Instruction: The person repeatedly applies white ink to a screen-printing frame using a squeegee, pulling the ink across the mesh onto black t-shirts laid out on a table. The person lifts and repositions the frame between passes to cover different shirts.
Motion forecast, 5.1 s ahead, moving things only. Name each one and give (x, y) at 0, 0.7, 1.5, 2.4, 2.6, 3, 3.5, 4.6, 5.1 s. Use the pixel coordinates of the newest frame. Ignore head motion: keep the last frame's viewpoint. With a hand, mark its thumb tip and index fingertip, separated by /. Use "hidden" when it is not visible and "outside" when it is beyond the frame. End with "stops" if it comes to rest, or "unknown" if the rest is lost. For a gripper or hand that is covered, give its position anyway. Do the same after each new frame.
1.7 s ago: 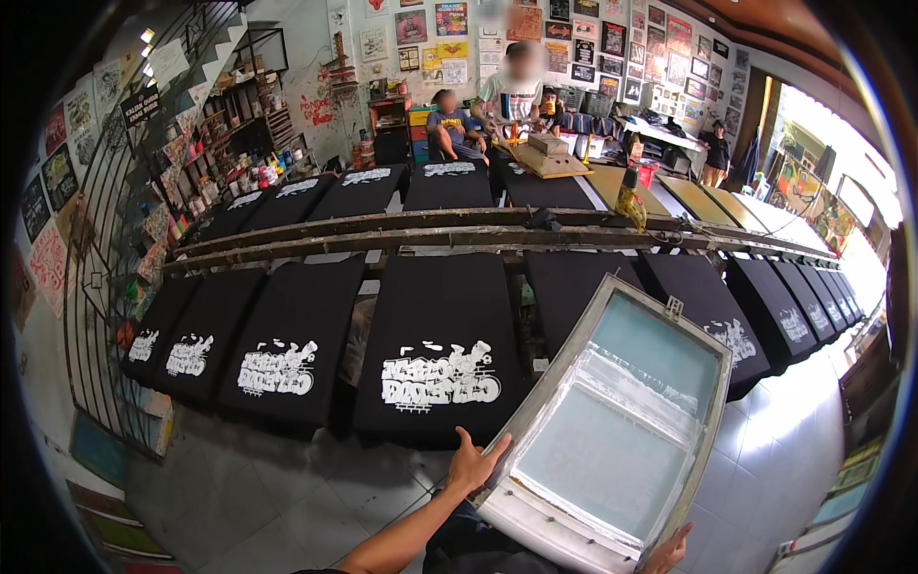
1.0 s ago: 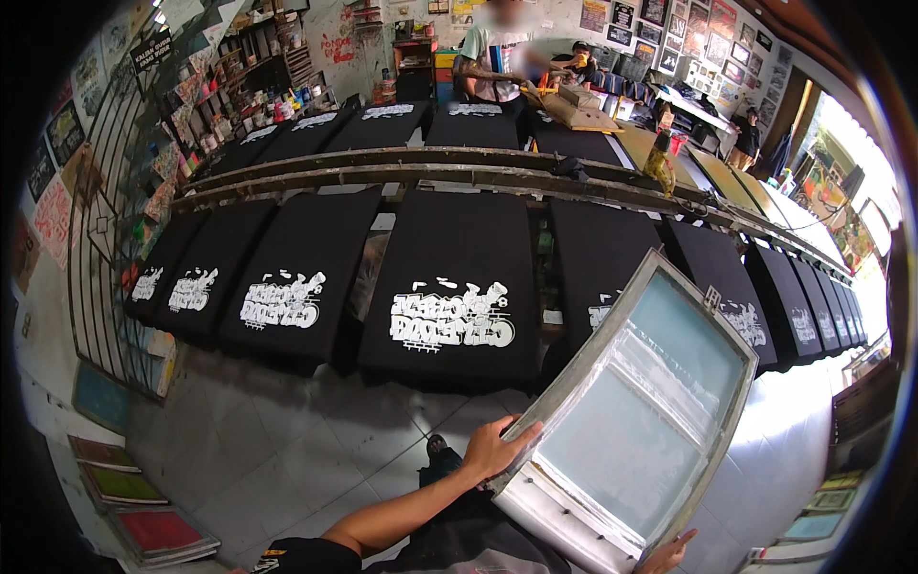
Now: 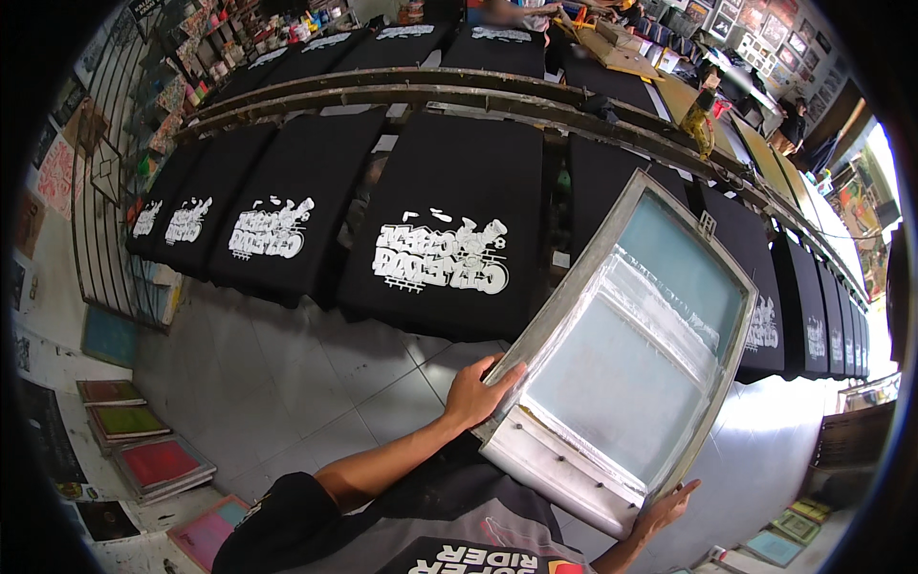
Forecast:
screen-printing frame with teal mesh: (631, 353) (623, 283) (613, 277) (626, 262) stops
aluminum-handled squeegee: (564, 472) (606, 408) (618, 392) (638, 367) (645, 367) (637, 372) (636, 366) (652, 344) (655, 346)
left hand: (522, 368)/(507, 359) (531, 320)/(515, 322) (533, 316)/(516, 321) (555, 296)/(536, 303) (563, 301)/(547, 304) (559, 309)/(547, 310) (548, 309)/(530, 304) (599, 350)/(611, 330) (595, 346)/(610, 333)
right hand: (697, 480)/(675, 477) (732, 375)/(713, 385) (729, 346)/(707, 362) (734, 323)/(716, 344) (738, 321)/(719, 341) (727, 324)/(715, 345) (702, 345)/(723, 323) (701, 355)/(705, 343) (703, 355)/(704, 347)

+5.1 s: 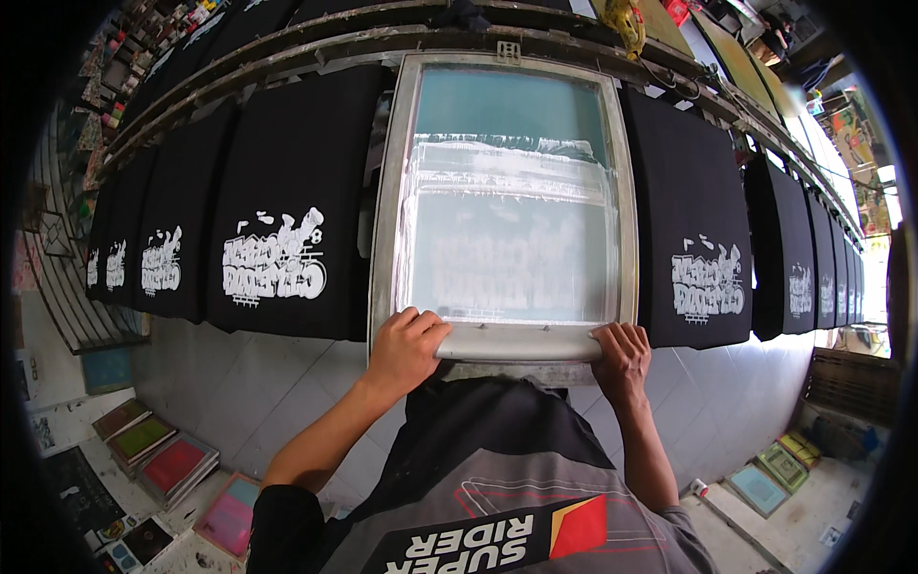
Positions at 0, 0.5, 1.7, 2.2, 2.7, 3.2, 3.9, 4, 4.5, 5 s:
aluminum-handled squeegee: (516, 342) (514, 179) (512, 303) (517, 193) (511, 357) (509, 318) (512, 384) (509, 386) (520, 229) (511, 345)
left hand: (430, 346)/(447, 330) (435, 176)/(443, 164) (432, 311)/(445, 292) (448, 193)/(447, 177) (430, 370)/(444, 345) (436, 326)/(443, 306) (430, 388)/(444, 370) (433, 394)/(444, 379) (439, 235)/(450, 212) (426, 360)/(438, 338)
right hand: (601, 346)/(599, 340) (594, 195)/(595, 181) (596, 315)/(590, 303) (593, 208)/(594, 196) (596, 364)/(593, 354) (594, 326)/(588, 312) (597, 388)/(592, 379) (592, 393)/(588, 384) (596, 250)/(594, 223) (599, 354)/(592, 339)

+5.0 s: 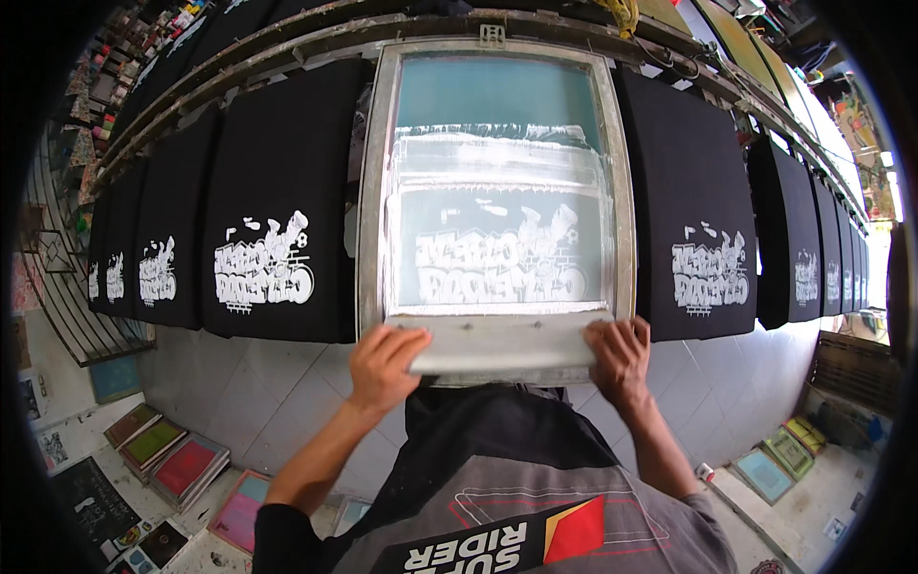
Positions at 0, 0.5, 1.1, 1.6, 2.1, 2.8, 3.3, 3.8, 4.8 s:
screen-printing frame with teal mesh: (498, 201) (498, 201) (498, 208) (538, 220) (681, 283) (686, 255) (691, 224) stops
aluminum-handled squeegee: (502, 343) (500, 368) (499, 365) (523, 388) (633, 423) (689, 383) (704, 344) (692, 343) (711, 340)
left hand: (415, 359)/(426, 338) (408, 360)/(385, 343) (358, 308)/(350, 349) (395, 317)/(395, 330) (582, 350)/(553, 349) (618, 341)/(596, 364) (636, 302)/(617, 326) (623, 296)/(599, 313) (682, 335)/(669, 324)
right hand: (595, 349)/(587, 334) (588, 385)/(602, 354) (641, 295)/(635, 291) (678, 324)/(657, 333) (746, 398)/(726, 406) (769, 324)/(752, 331) (773, 289)/(760, 298) (758, 293)/(749, 294) (732, 356)/(733, 339)

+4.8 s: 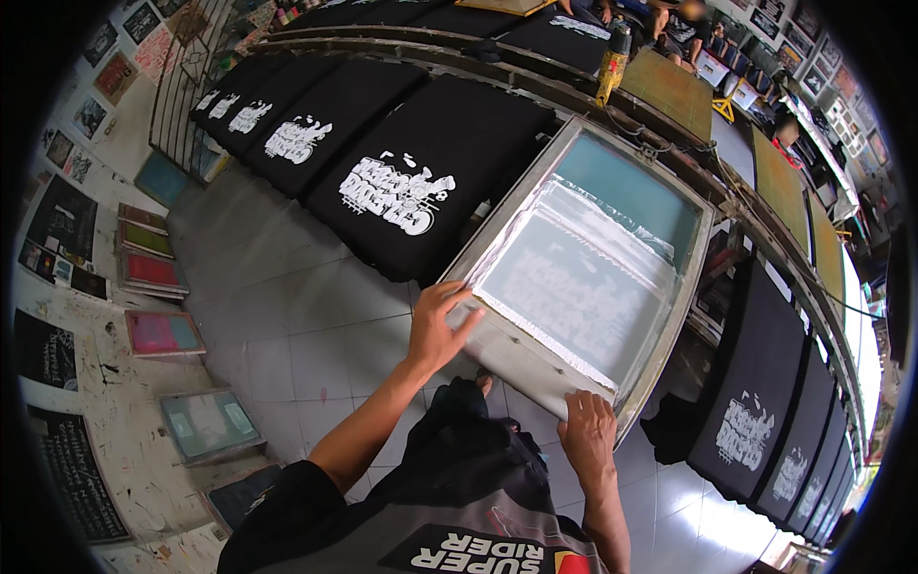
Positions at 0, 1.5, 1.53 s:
aluminum-handled squeegee: (528, 360) (549, 358) (549, 357)
left hand: (481, 312)/(471, 290) (482, 325)/(498, 319) (483, 322)/(500, 315)
right hand: (566, 424)/(570, 396) (610, 409)/(612, 400) (612, 405)/(615, 394)

